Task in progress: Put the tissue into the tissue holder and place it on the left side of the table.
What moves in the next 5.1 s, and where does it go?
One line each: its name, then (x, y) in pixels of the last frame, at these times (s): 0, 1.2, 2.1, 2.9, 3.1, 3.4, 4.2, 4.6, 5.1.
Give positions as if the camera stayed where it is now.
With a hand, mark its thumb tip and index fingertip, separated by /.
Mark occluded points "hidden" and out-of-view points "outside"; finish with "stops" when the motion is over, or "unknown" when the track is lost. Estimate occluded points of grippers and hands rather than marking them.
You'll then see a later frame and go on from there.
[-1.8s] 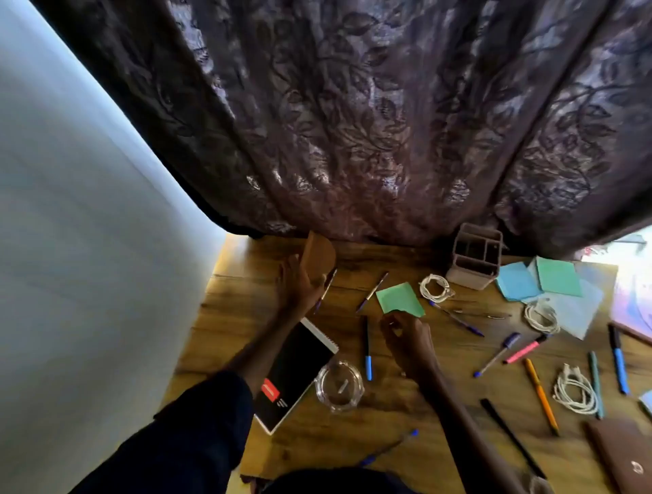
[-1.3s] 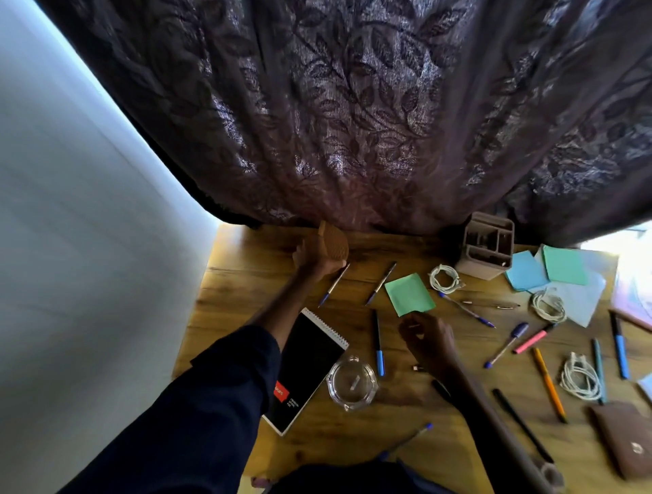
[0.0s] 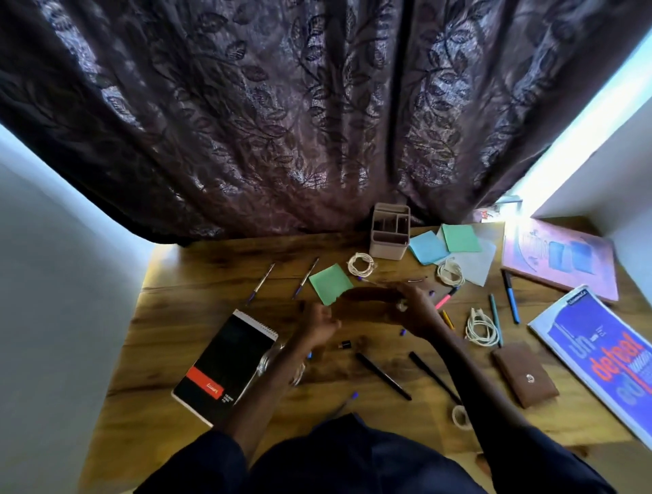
wooden tissue holder: (367, 297) (367, 320) stops
white tissue: (477, 263) (477, 263) (468, 266) (479, 253) (500, 237) (519, 222) (413, 234) (388, 262) (409, 250)
green sticky note: (461, 238) (461, 238) (461, 238) (467, 232) (493, 219) (484, 217) (469, 222) stops
left hand: (341, 323)/(331, 311) (413, 268)/(414, 263) (438, 260)/(438, 258) (425, 259)/(426, 257) (421, 260)/(422, 258) (424, 260)/(424, 259) (403, 219)/(383, 227) (377, 261)/(359, 269) (389, 252)/(376, 260)
right hand: (387, 315)/(385, 286) (462, 270)/(474, 261) (476, 253)/(489, 241) (491, 240)/(496, 242) (518, 225)/(517, 226) (538, 223)/(534, 227) (437, 234)/(440, 222) (413, 268)/(413, 256) (428, 252)/(431, 250)

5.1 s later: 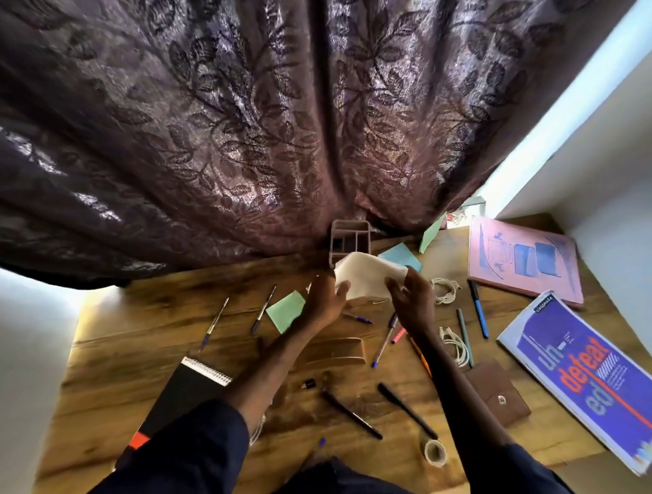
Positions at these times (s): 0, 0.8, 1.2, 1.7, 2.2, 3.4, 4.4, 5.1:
white tissue: (369, 276) (365, 279) (341, 301) (326, 337) (356, 319) (310, 337) (323, 347) (327, 350)
left hand: (347, 282)/(334, 289) (345, 288)/(336, 289) (305, 279)/(317, 289) (274, 283)/(304, 279) (315, 330)/(322, 326) (305, 328)/(308, 332) (319, 370)/(311, 322) (321, 356)/(319, 339)
right hand: (388, 280)/(391, 276) (380, 290)/(385, 282) (369, 290)/(363, 281) (357, 321)/(352, 318) (387, 307)/(379, 301) (314, 374)/(313, 346) (336, 339)/(331, 332) (338, 352)/(332, 338)

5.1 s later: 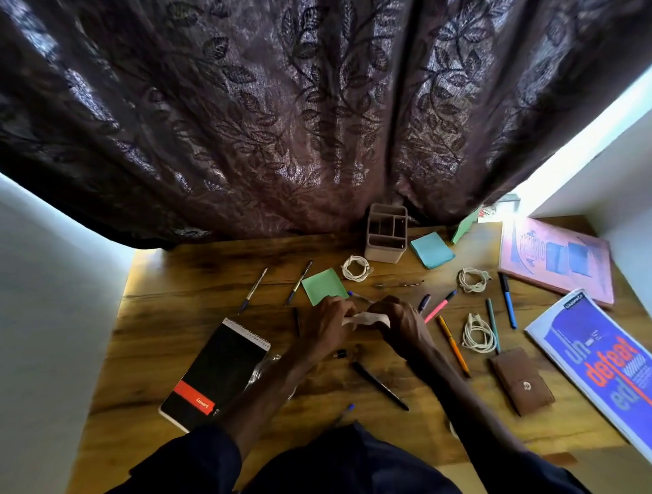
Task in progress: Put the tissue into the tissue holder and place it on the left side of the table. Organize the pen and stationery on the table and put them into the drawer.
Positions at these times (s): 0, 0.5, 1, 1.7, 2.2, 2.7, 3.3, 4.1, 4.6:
wooden tissue holder: (365, 332) (366, 336) (357, 333) (356, 335) (325, 302) (237, 300) (145, 280) (143, 294) (143, 294)
white tissue: (367, 320) (370, 321) (355, 323) (357, 322) (339, 311) (217, 304) (126, 284) (129, 299) (129, 299)
left hand: (358, 326)/(357, 311) (355, 335)/(352, 305) (340, 338)/(332, 311) (336, 335)/(327, 305) (360, 346)/(330, 305) (232, 317)/(209, 309) (152, 300)/(121, 304) (269, 367)/(254, 342) (343, 383)/(340, 360)
right hand: (376, 323)/(369, 310) (382, 336)/(378, 306) (376, 327)/(370, 317) (371, 345)/(373, 303) (320, 310)/(354, 297) (246, 316)/(259, 325) (243, 311)/(249, 321) (308, 386)/(304, 394) (372, 404)/(369, 407)

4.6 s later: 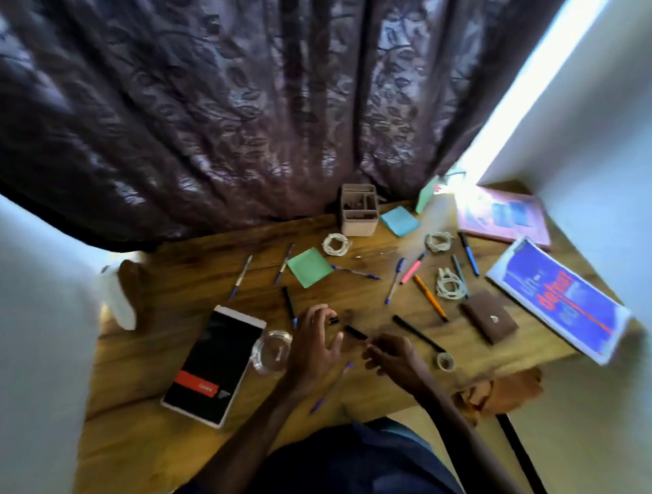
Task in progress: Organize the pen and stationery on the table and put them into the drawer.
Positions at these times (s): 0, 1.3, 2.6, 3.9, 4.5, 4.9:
wooden drawer: hidden (472, 375) (500, 397) (546, 452) (559, 450) (559, 450)
left hand: (339, 334)/(334, 316) (462, 383)/(477, 376) (538, 443)/(532, 462) outside (423, 413)/(427, 408) (338, 346)/(326, 324)
right hand: (368, 346)/(366, 350) (545, 355)/(516, 354) (559, 436)/(559, 444) outside (474, 450)/(467, 450) (384, 344)/(385, 349)

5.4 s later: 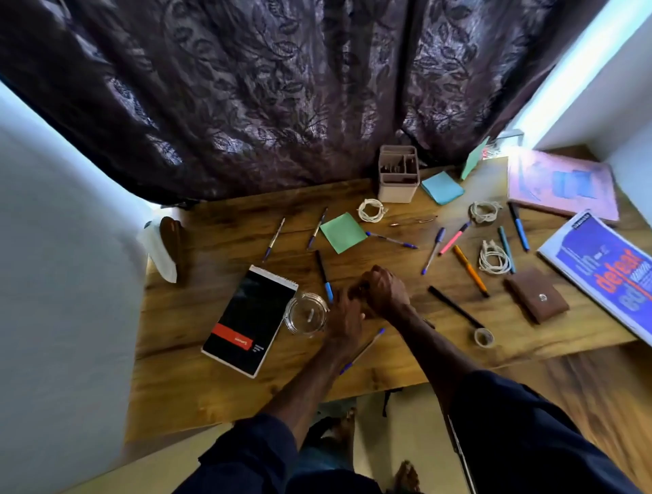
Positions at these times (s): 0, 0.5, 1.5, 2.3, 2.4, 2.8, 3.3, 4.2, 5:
small black USB drive: (356, 290) (398, 325) (486, 397) (475, 403) stops
left hand: (364, 315)/(359, 295) (369, 313)/(365, 302) (470, 413)/(475, 401) (472, 408)/(477, 398) (473, 408)/(477, 398) (473, 411)/(477, 399) (479, 410)/(482, 400) (449, 374)/(452, 367) (371, 352)/(360, 338)
right hand: (358, 290)/(362, 285) (426, 316)/(430, 312) (484, 404)/(482, 403) (477, 411)/(478, 413) (475, 410)/(479, 413) (474, 415)/(482, 414) (487, 422)/(499, 414) (495, 397)/(504, 389) (426, 341)/(426, 329)

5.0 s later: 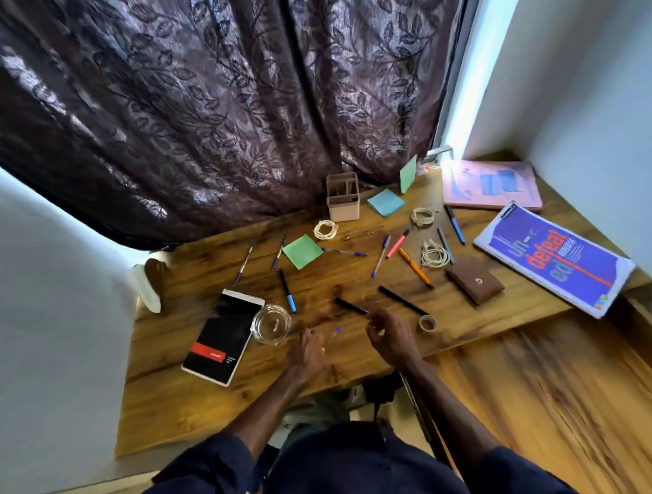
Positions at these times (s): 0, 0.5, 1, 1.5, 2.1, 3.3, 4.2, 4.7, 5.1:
clear ballpoint pen with blue cap: (327, 342) (339, 302) (342, 301) (337, 324) (337, 331) stops
round glass ashtray: (271, 324) (271, 324) (271, 324) (271, 324) (271, 324) (277, 323) (163, 312) (146, 327) (133, 338)
left hand: (325, 348)/(317, 338) (341, 301)/(333, 299) (347, 294)/(343, 306) (328, 317)/(330, 328) (328, 334)/(329, 338) (271, 343)/(277, 333) (162, 322)/(160, 329) unknown
right hand: (370, 330)/(369, 320) (344, 315)/(342, 316) (341, 317)/(341, 323) (348, 331)/(346, 331) (351, 345)/(355, 330) (287, 326)/(286, 337) (179, 317)/(185, 322) (204, 344)/(202, 348) (205, 346)/(203, 348)

